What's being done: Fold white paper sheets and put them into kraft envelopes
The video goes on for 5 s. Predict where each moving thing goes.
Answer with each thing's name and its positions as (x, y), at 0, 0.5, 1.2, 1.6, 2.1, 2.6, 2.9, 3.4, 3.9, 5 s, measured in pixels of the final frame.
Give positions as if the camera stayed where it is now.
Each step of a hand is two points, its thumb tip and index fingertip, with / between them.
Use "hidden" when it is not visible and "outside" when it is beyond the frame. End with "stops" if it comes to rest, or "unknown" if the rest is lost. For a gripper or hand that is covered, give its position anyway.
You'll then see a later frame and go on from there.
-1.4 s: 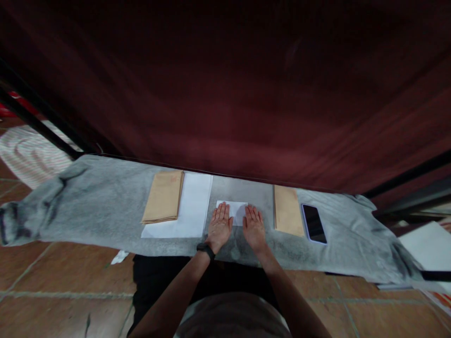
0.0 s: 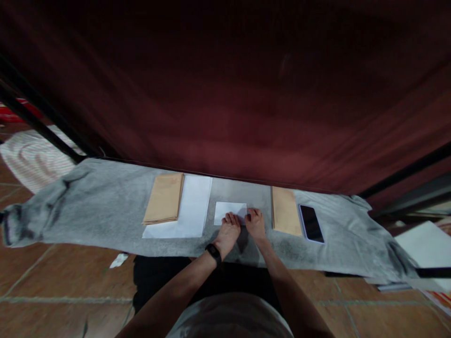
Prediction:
folded white paper sheet: (230, 212) (235, 199) (234, 214) stops
left hand: (233, 226)/(238, 216) (229, 209)/(232, 209) (221, 222)/(219, 212) (220, 222)/(222, 215) (237, 222)/(234, 211) (234, 219)/(227, 207) (233, 219)/(229, 206) (230, 218)/(226, 205) (241, 224)/(243, 213) (237, 224)/(237, 212)
right hand: (248, 215)/(246, 210) (250, 211)/(241, 211) (249, 217)/(251, 207) (235, 225)/(233, 215) (238, 225)/(237, 213) (249, 217)/(250, 207) (241, 218)/(241, 207) (245, 219)/(247, 207) stops

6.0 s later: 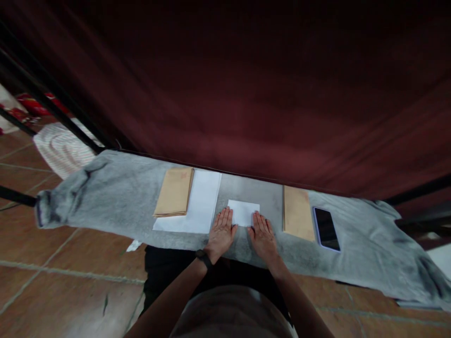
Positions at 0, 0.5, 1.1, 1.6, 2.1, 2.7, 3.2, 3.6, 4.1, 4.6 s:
folded white paper sheet: (243, 213) (242, 213) (241, 213) (242, 213) (237, 213) (242, 217) (244, 216) (253, 207) (245, 222) (244, 220)
left hand: (235, 226)/(232, 211) (243, 239)/(244, 223) (243, 238)/(244, 222) (243, 238)/(244, 222) (215, 214)/(223, 211) (233, 221)/(227, 219) (232, 217)/(230, 221) (242, 215)/(238, 206) (240, 216)/(240, 213) (229, 215)/(228, 204)
right hand: (250, 229)/(254, 215) (247, 225)/(247, 213) (248, 211)/(245, 202) (245, 209)/(245, 203) (247, 208)/(245, 208) (261, 205)/(249, 207) (256, 218)/(255, 217) (262, 212)/(257, 207) (259, 221)/(263, 210) (257, 221)/(258, 226)

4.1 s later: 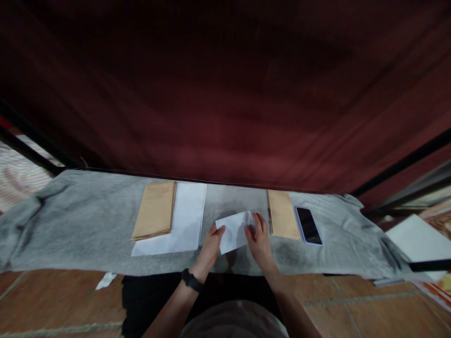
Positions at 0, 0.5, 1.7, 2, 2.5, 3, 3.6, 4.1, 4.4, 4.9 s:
left hand: (229, 226)/(228, 223) (217, 227)/(215, 215) (232, 238)/(229, 223) (232, 234)/(228, 219) (224, 236)/(225, 219) (226, 238)/(223, 222) (232, 250)/(234, 234) (227, 244)/(225, 226) (223, 236)/(221, 219) (225, 225)/(224, 219)
right hand: (248, 228)/(250, 217) (246, 228)/(248, 233) (241, 239)/(241, 224) (242, 238)/(241, 224) (233, 237)/(233, 224) (244, 237)/(247, 222) (231, 241)/(231, 225) (240, 239)/(244, 223) stops

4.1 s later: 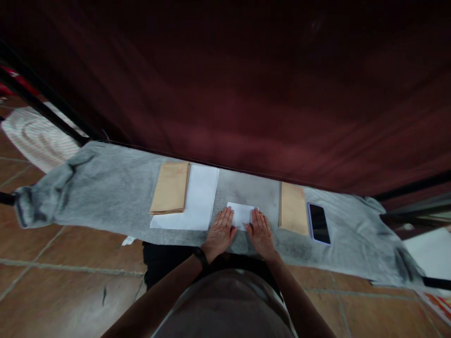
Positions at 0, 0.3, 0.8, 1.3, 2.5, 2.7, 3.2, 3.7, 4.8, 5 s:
left hand: (235, 229)/(235, 212) (232, 221)/(232, 205) (235, 211)/(235, 205) (233, 210)/(233, 210) (225, 213)/(231, 201) (237, 218)/(241, 207) (243, 222)/(241, 207) (239, 221)/(241, 208) (229, 210)/(227, 200) (231, 211)/(230, 203)
right hand: (248, 226)/(254, 212) (251, 227)/(256, 213) (251, 226)/(257, 212) (252, 221)/(258, 206) (257, 222)/(256, 214) (257, 223)/(254, 215) (257, 223)/(255, 215) (241, 222)/(243, 209) (253, 222)/(256, 209) (249, 224)/(254, 209)

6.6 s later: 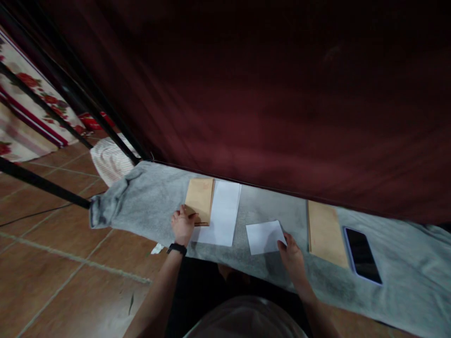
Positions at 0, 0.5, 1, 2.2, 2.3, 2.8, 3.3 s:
folded white paper sheet: (265, 237) (263, 243) (286, 232) stops
kraft envelope: (198, 200) (195, 202) (191, 201) (248, 228) (251, 230) (251, 240) (256, 239)
left hand: (195, 214)/(183, 208) (189, 214)/(183, 215) (184, 211)/(178, 217) (258, 260)/(255, 262) (260, 264)/(258, 247) (256, 259)/(267, 232) (256, 256)/(266, 228)
right hand: (282, 243)/(281, 236) (281, 243)/(281, 234) (281, 243)/(283, 235) (271, 238)/(267, 233) (275, 240)/(270, 235) (279, 248)/(274, 245) (291, 247)/(287, 242)

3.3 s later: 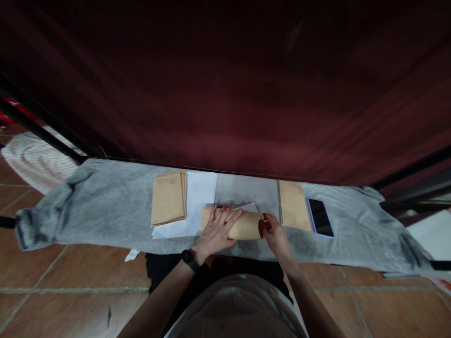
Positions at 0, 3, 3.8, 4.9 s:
folded white paper sheet: (247, 207) (247, 207) (251, 214) (261, 217)
kraft envelope: (232, 223) (227, 236) (211, 225) (210, 227)
left hand: (233, 238)/(241, 211) (221, 247)/(239, 226) (213, 237)/(213, 210) (215, 239)/(213, 211)
right hand: (264, 224)/(261, 220) (246, 240)/(243, 238) (254, 221)/(257, 216) (266, 217)/(263, 219)

